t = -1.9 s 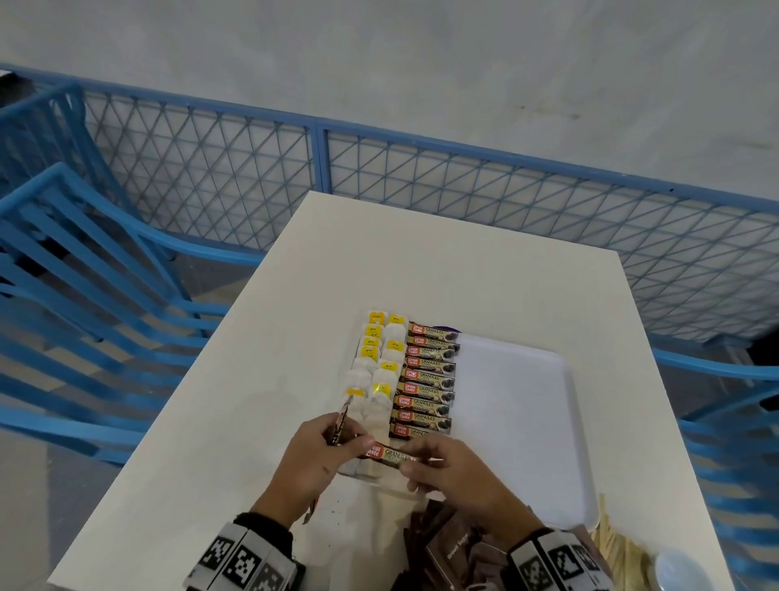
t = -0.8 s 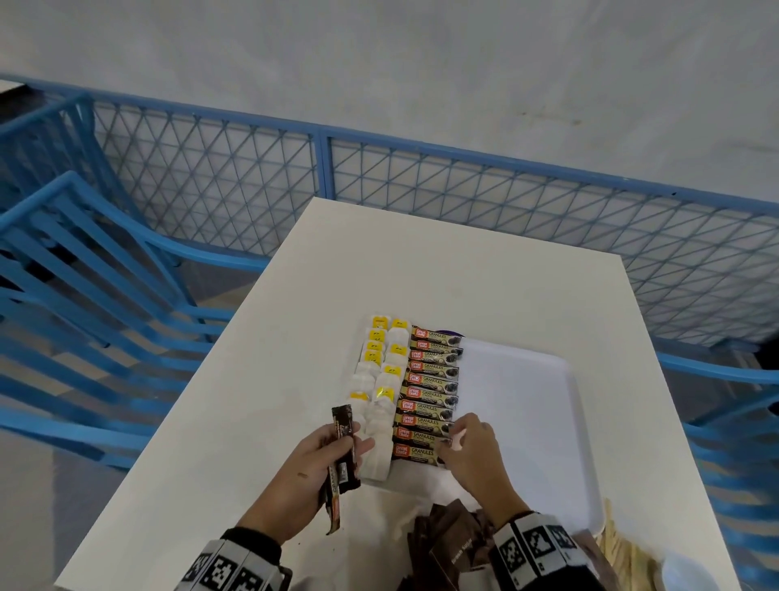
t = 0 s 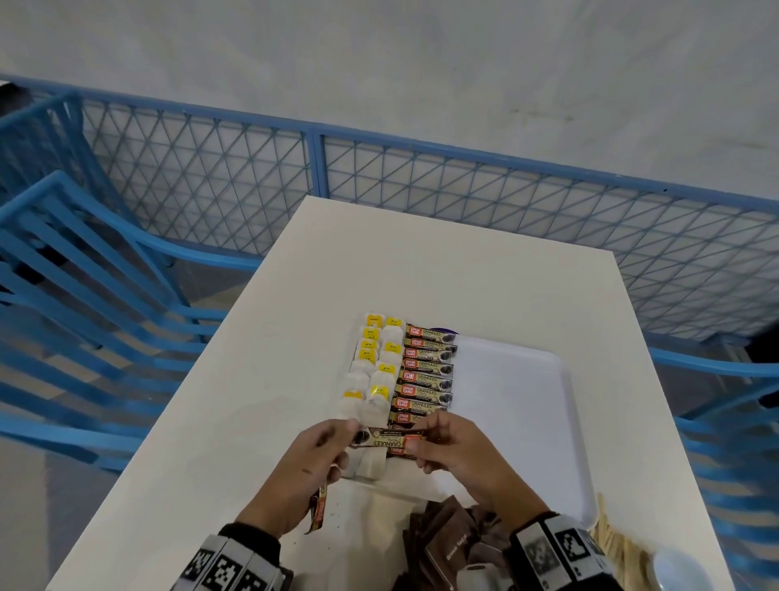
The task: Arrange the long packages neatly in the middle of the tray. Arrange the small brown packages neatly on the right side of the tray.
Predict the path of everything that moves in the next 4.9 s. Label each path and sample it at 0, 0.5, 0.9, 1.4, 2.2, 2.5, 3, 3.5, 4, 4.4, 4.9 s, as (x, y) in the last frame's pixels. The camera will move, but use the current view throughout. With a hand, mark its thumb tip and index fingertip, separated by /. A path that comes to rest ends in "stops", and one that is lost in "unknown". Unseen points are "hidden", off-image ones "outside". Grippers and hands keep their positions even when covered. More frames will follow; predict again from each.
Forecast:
long coffee stick packet: (387, 439) (429, 417) (439, 439) (417, 465) (419, 468) (419, 468) (419, 468) (419, 468) (419, 468) (419, 468) hidden
long coffee stick packet: (319, 506) (355, 484) (374, 457) (372, 451) (409, 474) (440, 448) (417, 473) (415, 481) stops
stack of brown sugar sachets: hidden hidden hidden hidden hidden hidden hidden hidden (452, 527) (453, 531) (427, 494)
left hand: (353, 421)/(367, 436) (371, 441)/(379, 424) (372, 464)/(375, 431) (371, 470)/(372, 458) (408, 478)/(408, 466) (433, 465)/(421, 451) (406, 541)/(406, 538) (423, 538)/(416, 540) (468, 562)/(447, 507) (465, 548)/(458, 523) (431, 493)/(430, 480)
right hand: (406, 446)/(409, 434) (425, 418)/(411, 404) (444, 446)/(436, 433) (418, 463)/(420, 455) (463, 449)/(466, 449) (447, 445)/(448, 468) (429, 471)/(427, 462) (438, 467)/(440, 469) (498, 590)/(507, 486) (499, 553)/(503, 515) (514, 524)/(525, 521)

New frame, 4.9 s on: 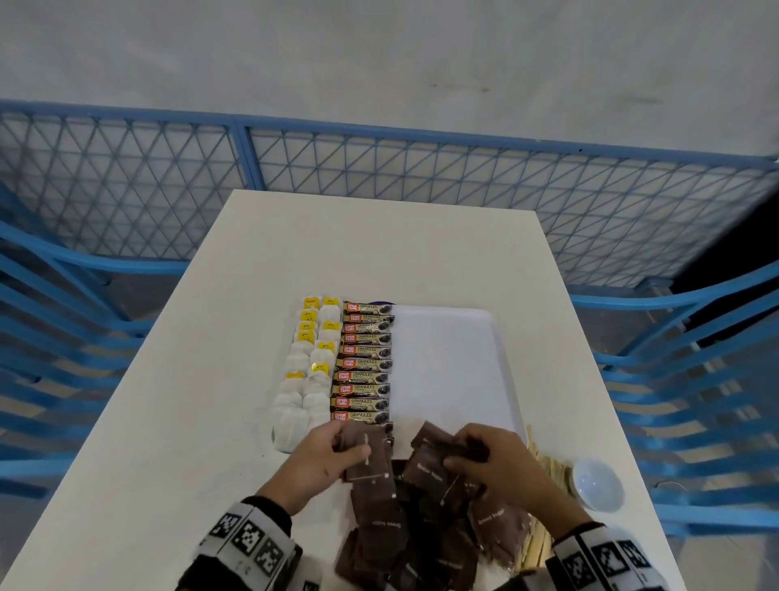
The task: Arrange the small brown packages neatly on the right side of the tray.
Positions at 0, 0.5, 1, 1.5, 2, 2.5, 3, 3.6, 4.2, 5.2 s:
stack of brown sugar sachets: (366, 451) (358, 410) (329, 387) (315, 396) (291, 399) (321, 392) (392, 415) (396, 408) (374, 381) (314, 358)
brown sugar sachet: hidden hidden hidden hidden hidden hidden hidden (429, 365) (398, 356) (407, 304)
left hand: (370, 449)/(369, 439) (346, 388)/(371, 384) (346, 373)/(358, 362) (334, 357)/(353, 351) (309, 390)/(333, 373) (337, 370)/(359, 371) (409, 409)/(421, 403) (428, 409)/(427, 386) (393, 387)/(392, 380) (324, 348)/(330, 330)
right hand: (446, 461)/(455, 457) (376, 411)/(378, 408) (337, 387)/(349, 387) (288, 441)/(285, 333) (264, 437)/(277, 358) (289, 424)/(301, 354) (367, 452)/(358, 371) (436, 378)/(440, 376) (403, 369)/(403, 367) (414, 308)/(422, 304)

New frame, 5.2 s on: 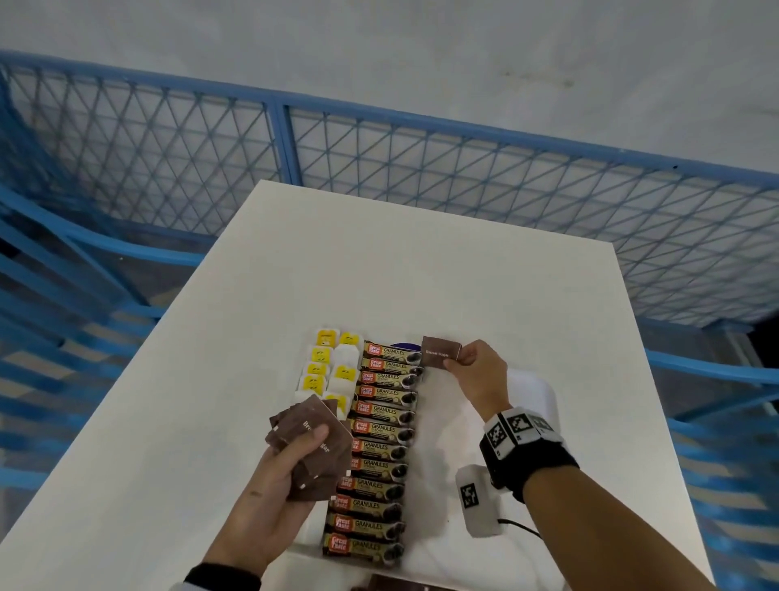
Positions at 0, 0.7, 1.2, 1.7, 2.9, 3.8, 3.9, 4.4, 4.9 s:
stack of brown sugar sachets: (312, 446) (334, 456) (336, 478) (340, 467) (349, 464) (335, 485) (332, 482) (330, 473) (336, 469)
brown sugar sachet: hidden hidden (384, 437) (486, 376) (478, 361) stops
brown sugar sachet: hidden hidden hidden hidden hidden (407, 428) (424, 416) (448, 366) (441, 360)
left hand: (326, 434)/(339, 404) (358, 453)/(359, 415) (361, 474)/(375, 440) (356, 475)/(368, 435) (380, 473)/(376, 437) (349, 491)/(360, 466) (347, 489)/(356, 461) (357, 477)/(360, 444) (357, 475)/(364, 444)
right hand: (449, 360)/(460, 357) (396, 398)/(406, 413) (395, 447)/(398, 443) (496, 393)/(500, 389) (466, 377)/(468, 384) (412, 446)/(401, 433) (427, 433)/(418, 420) (453, 375)/(461, 374) (450, 366)/(463, 361)

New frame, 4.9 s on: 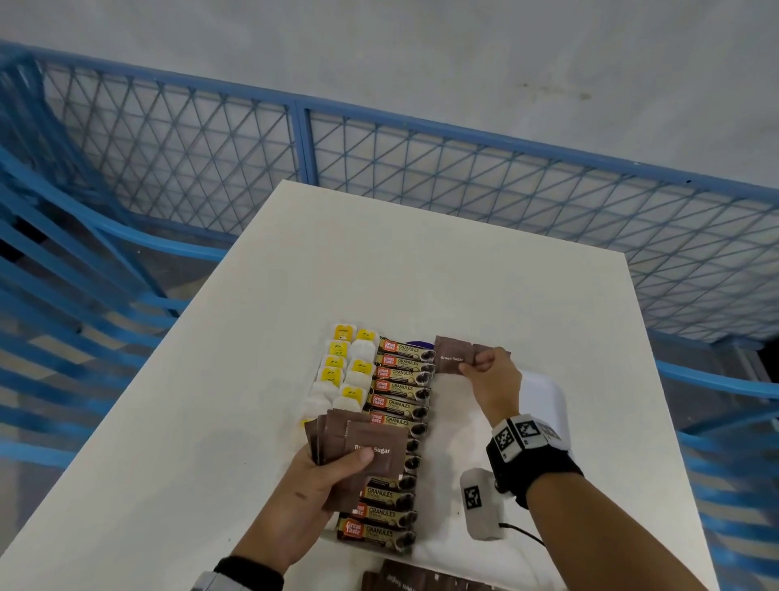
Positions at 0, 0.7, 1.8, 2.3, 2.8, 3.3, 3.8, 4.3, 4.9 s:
brown sugar sachet: hidden (386, 453) (498, 374) stops
brown sugar sachet: hidden hidden hidden hidden (378, 465) (385, 460) (458, 381) (455, 368) (453, 369)
left hand: (376, 459)/(383, 432) (384, 445)/(383, 424) (366, 456)/(369, 433) (375, 457)/(380, 435) (383, 460)/(388, 435) (368, 460)/(379, 440) (363, 456)/(367, 430) (361, 450)/(362, 423) (367, 452)/(367, 422)
right hand: (462, 365)/(476, 361) (402, 417)/(387, 435) (505, 384)/(511, 381) (500, 373)/(514, 370) (425, 417)/(419, 433) (402, 468)/(398, 463) (467, 394)/(475, 390) (461, 378)/(472, 376) (458, 365)/(470, 370)

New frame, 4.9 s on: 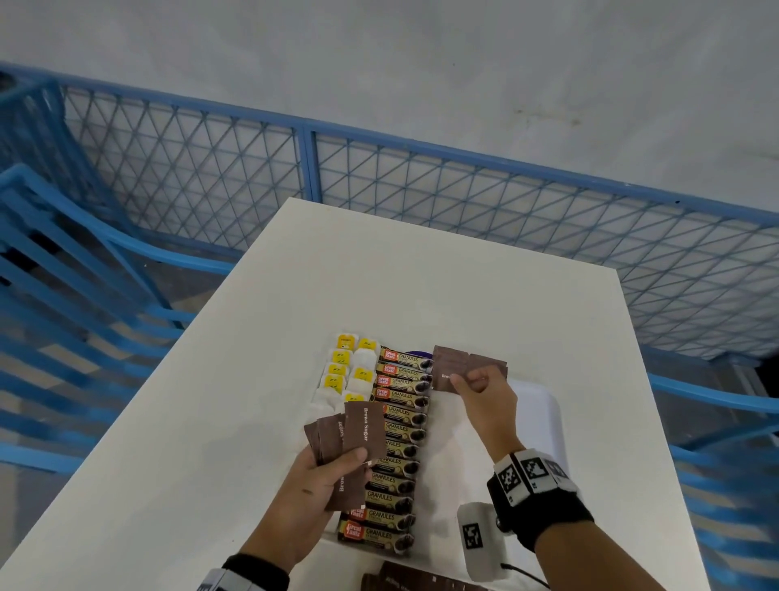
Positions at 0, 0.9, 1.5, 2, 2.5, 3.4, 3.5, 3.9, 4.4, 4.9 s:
stack of brown sugar sachets: (347, 448) (345, 460) (359, 462) (344, 455) (347, 454) (330, 468) (327, 469) (329, 458) (329, 456) (340, 456)
brown sugar sachet: (365, 429) (407, 430) (408, 440) (494, 388) (490, 385) stops
brown sugar sachet: hidden hidden hidden hidden hidden (407, 430) (426, 417) (454, 391) (449, 386) (446, 381)
left hand: (368, 452)/(368, 424) (367, 452)/(370, 438) (382, 458)/(390, 450) (349, 443)/(370, 427) (359, 449)/(366, 429) (352, 464)/(363, 440) (345, 471)/(358, 442) (345, 470)/(349, 433) (350, 459)/(352, 426) (366, 464)/(370, 434)
right hand: (456, 374)/(467, 378) (413, 447)/(422, 446) (412, 456)/(412, 445) (501, 400)/(503, 399) (496, 392)/(516, 388) (420, 435)/(415, 428) (437, 427)/(432, 421) (462, 401)/(470, 399) (451, 391)/(464, 393) (374, 434)/(373, 433)

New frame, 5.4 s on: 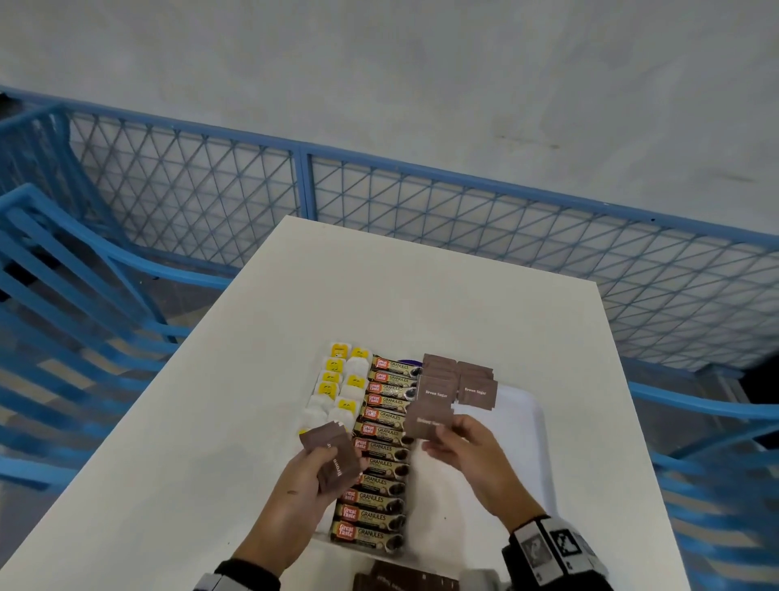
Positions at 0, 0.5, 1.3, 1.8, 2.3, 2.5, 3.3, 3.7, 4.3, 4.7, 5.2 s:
stack of brown sugar sachets: (331, 457) (336, 458) (363, 466) hidden hidden hidden hidden hidden hidden hidden hidden
brown sugar sachet: (428, 419) (479, 401) (474, 392) stops
brown sugar sachet: hidden hidden (384, 475) (468, 417) (478, 405) (476, 405) (472, 410) stops
brown sugar sachet: hidden hidden hidden (391, 431) (434, 402) stops
small bunch of brown sugar sachets: hidden hidden hidden hidden hidden hidden hidden outside outside (376, 575) (339, 565)
left hand: (332, 450)/(352, 437) (342, 453)/(356, 441) (364, 442)/(387, 454) (383, 438)/(395, 423) (426, 400)/(431, 394) (433, 397)/(437, 391) (411, 434)/(418, 434) outside/(377, 589) outside/(405, 567) (374, 568)/(383, 554) (348, 522)/(367, 542)
right hand: (439, 430)/(434, 425) (491, 406)/(493, 405) (387, 469)/(384, 456) (476, 428)/(476, 430) (485, 411)/(489, 416) (482, 409)/(490, 413) (482, 441)/(484, 443) outside/(436, 576) outside/(415, 580) (471, 578)/(473, 588) outside

